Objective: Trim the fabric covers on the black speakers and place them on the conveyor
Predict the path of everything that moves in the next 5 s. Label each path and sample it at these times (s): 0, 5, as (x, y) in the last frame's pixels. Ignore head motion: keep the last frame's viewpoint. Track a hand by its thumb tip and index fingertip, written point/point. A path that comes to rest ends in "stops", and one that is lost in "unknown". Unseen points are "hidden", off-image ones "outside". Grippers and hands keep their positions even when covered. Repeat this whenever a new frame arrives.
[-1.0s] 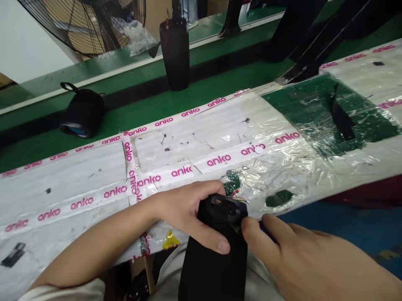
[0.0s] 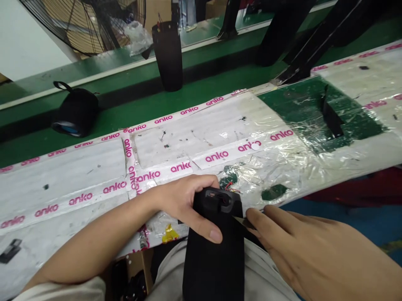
black fabric-covered speaker: (168, 57) (137, 45)
left hand: (212, 249)/(207, 201) (141, 63)/(134, 60)

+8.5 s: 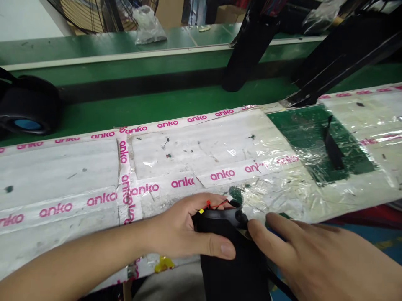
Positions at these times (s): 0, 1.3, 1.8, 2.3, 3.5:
black fabric-covered speaker: (234, 261) (223, 272) (223, 269) (228, 274) (211, 280)
left hand: (246, 262)/(236, 221) (233, 263)/(221, 229) (233, 280)/(222, 228) (236, 259)/(228, 225) (227, 296)/(194, 224)

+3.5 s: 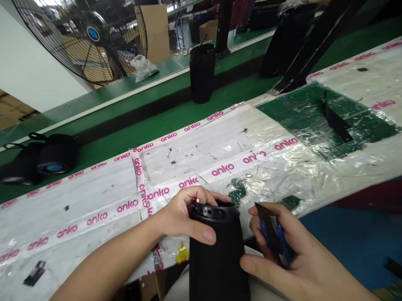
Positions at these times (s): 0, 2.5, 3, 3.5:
black fabric-covered speaker: (217, 255) (211, 247) (211, 259) (211, 262)
blue utility knife: (274, 236) hidden hidden (249, 230)
left hand: (223, 257)/(198, 212) (219, 276)/(208, 220) (223, 265)/(215, 221) (219, 263)/(211, 217)

